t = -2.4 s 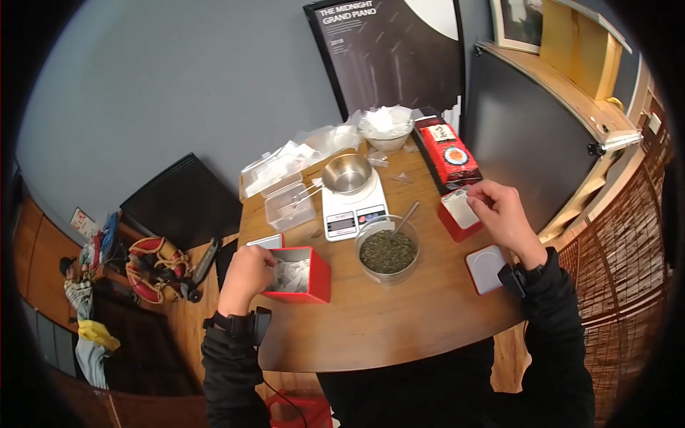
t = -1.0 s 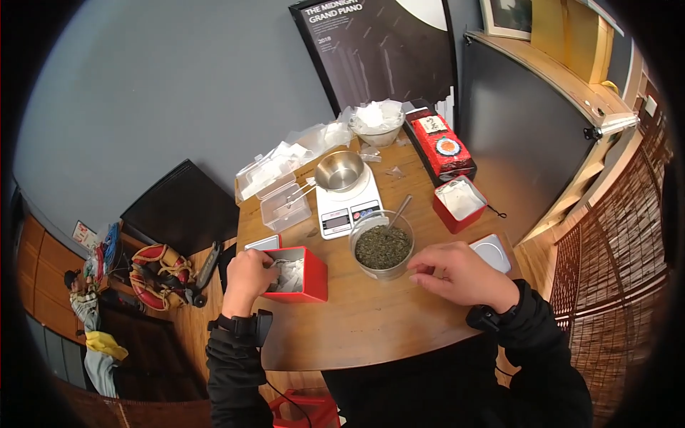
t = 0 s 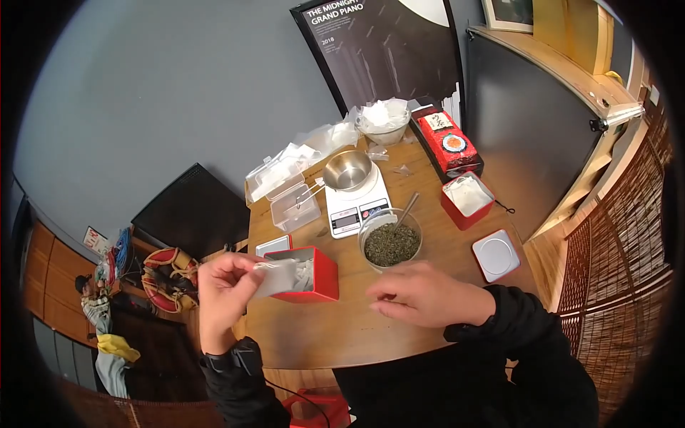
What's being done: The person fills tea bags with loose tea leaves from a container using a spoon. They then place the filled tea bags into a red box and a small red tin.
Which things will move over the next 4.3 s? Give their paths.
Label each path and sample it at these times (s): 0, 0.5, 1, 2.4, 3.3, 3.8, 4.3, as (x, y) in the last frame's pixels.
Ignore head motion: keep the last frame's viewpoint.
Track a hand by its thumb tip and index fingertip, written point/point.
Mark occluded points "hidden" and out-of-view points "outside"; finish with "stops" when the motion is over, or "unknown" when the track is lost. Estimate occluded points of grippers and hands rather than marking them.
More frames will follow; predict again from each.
white drawstring tea bag: (276, 277) (345, 277) (356, 248) (350, 273) (351, 279) stops
left hand: (258, 270)/(258, 271) (342, 278)/(340, 263) (365, 275)/(331, 245) (356, 294)/(335, 275) (357, 298)/(340, 282) (356, 299)/(339, 282) (355, 304)/(336, 283)
right hand: (380, 309)/(377, 297) (357, 281)/(358, 275) (364, 253)/(358, 255) (370, 275)/(366, 258) (369, 275)/(369, 264) (367, 281)/(367, 273) (368, 280)/(363, 275)

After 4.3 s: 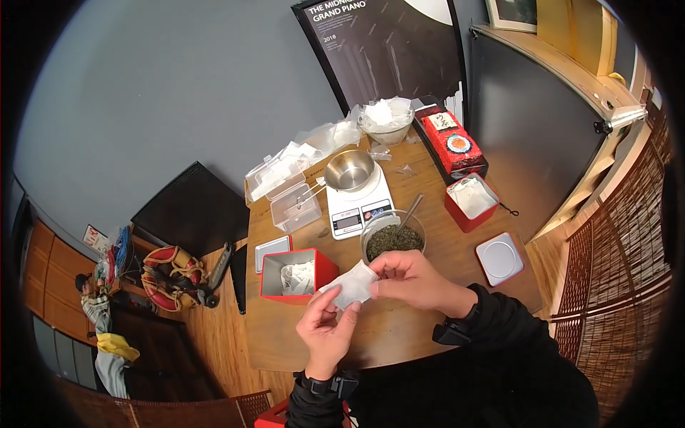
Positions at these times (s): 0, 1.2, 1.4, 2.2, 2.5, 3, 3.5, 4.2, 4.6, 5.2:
white drawstring tea bag: (351, 286) (355, 287) (358, 288) (361, 281) (363, 252) (384, 235) (370, 233) (374, 265) (437, 219) (473, 195)
left hand: (357, 308)/(338, 287) (360, 308)/(342, 283) (358, 309)/(341, 285) (355, 299)/(343, 280) (352, 263)/(349, 247) (369, 245)/(372, 226) (352, 246)/(354, 229) (365, 287)/(343, 261) (375, 315)/(344, 274) (368, 324)/(353, 297)
right hand: (371, 285)/(365, 279) (371, 296)/(359, 286) (372, 305)/(360, 293) (374, 304)/(362, 287) (414, 253)/(413, 242) (426, 241)/(425, 234) (423, 241)/(423, 236) (387, 283)/(383, 267) (455, 216)/(450, 217) (481, 186)/(482, 184)

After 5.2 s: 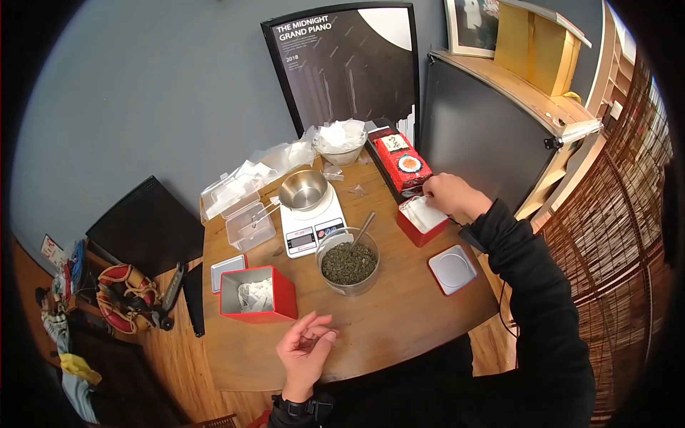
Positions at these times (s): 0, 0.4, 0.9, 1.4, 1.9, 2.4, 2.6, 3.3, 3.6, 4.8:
white drawstring tea bag: hidden hidden hidden hidden hidden hidden hidden (233, 286) (260, 291) (303, 298)
left hand: (330, 337)/(313, 311) (315, 349)/(298, 326) (228, 309)/(224, 298) (261, 298)/(264, 289) (257, 296)/(259, 290) (258, 296)/(263, 289) (255, 296)/(259, 289) (222, 284)/(221, 280) (242, 295)/(241, 287) (307, 309)/(289, 292)
right hand: (432, 203)/(433, 201) (436, 199)/(436, 194) (425, 223)/(416, 216) (428, 225)/(419, 216) (428, 218)/(424, 207) (420, 240)/(419, 228) (419, 247)/(418, 234) (380, 277)/(376, 264) (333, 303)/(325, 275) (321, 312)/(320, 274)

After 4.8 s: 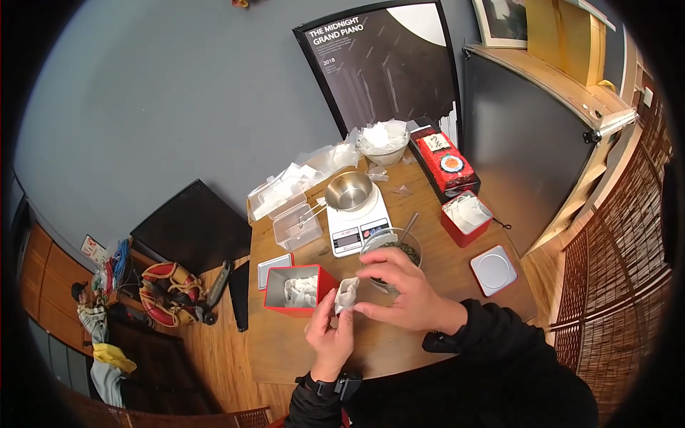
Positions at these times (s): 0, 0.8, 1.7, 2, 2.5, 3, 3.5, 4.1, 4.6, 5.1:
white drawstring tea bag: (346, 295) (352, 299) (355, 302) (351, 302) (355, 305) (357, 303) (361, 305) (356, 304) (363, 261) (384, 246)
left hand: (349, 306)/(332, 290) (353, 316)/(330, 289) (354, 319)/(337, 298) (350, 318)/(332, 299) (358, 322)/(346, 304) (358, 320)/(338, 298) (362, 323)/(344, 299) (357, 319)/(337, 296) (361, 271)/(349, 251) (379, 252)/(379, 235)
right hand: (361, 309)/(362, 273) (363, 317)/(356, 301) (367, 313)/(356, 305) (369, 316)/(356, 302) (366, 306)/(361, 317) (368, 307)/(360, 309) (369, 310)/(360, 311) (371, 308)/(362, 306) (421, 270)/(415, 268) (423, 271)/(419, 269)

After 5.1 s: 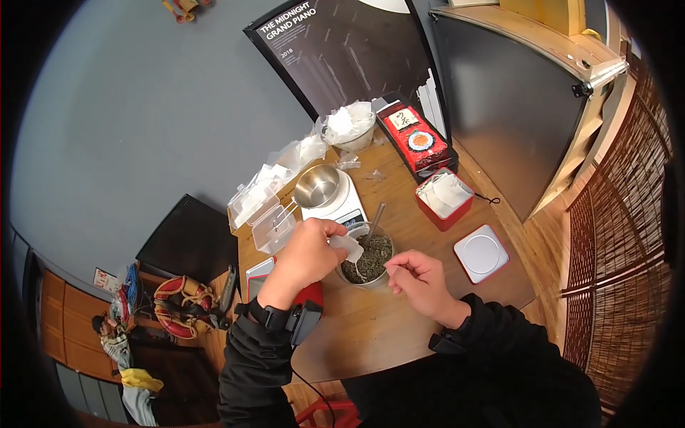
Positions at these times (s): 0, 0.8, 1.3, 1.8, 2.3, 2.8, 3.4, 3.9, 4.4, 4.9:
white drawstring tea bag: (346, 247) (337, 254) (328, 260) (317, 264) (326, 289) (332, 265) (329, 260) (330, 264) (325, 271) (324, 270)
left hand: (341, 254)/(341, 235) (332, 265)/(330, 242) (320, 280)/(315, 249) (319, 287)/(295, 255) (327, 316)/(304, 279) (334, 290)/(311, 259) (329, 284)/(302, 258) (330, 289)/(301, 262) (325, 295)/(295, 268) (325, 294)/(295, 268)
right hand: (392, 269)/(388, 267) (387, 268)/(384, 269) (386, 267)/(384, 267) (378, 277)/(375, 271) (339, 323)/(338, 297) (344, 255)/(347, 267) (356, 246)/(363, 247) (428, 229)/(429, 230) (444, 251)/(445, 247) (401, 247)/(405, 242)

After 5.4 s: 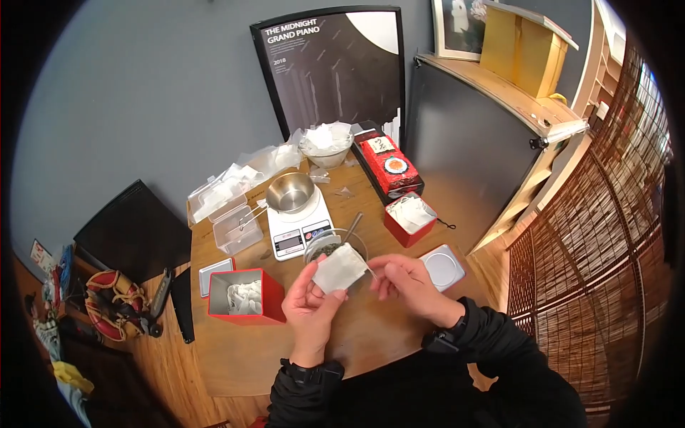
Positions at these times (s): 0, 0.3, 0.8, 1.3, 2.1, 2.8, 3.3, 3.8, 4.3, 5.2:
white drawstring tea bag: (339, 270) (383, 259) (416, 209) (409, 210) stops
metal spoon: (348, 234) (348, 234) (348, 234) (348, 234) (348, 234) (348, 234) (348, 234) (352, 223) (347, 253) (351, 245)
left hand: (337, 292)/(313, 259) (373, 295)/(351, 256) (370, 300)/(348, 261) (371, 304)/(355, 269) (371, 302)/(362, 274) (371, 302)/(364, 279) (375, 319)/(374, 307) (280, 332)/(276, 327) (231, 320)/(226, 316) (238, 299)/(237, 284)
right hand: (380, 271)/(369, 267) (405, 257)/(399, 255) (426, 194)/(425, 198) (421, 203)/(424, 197) (395, 250)/(398, 216) (406, 251)/(404, 216) (357, 235)/(362, 230) (365, 215)/(364, 215) (358, 256)/(358, 251) (358, 225)/(362, 231)

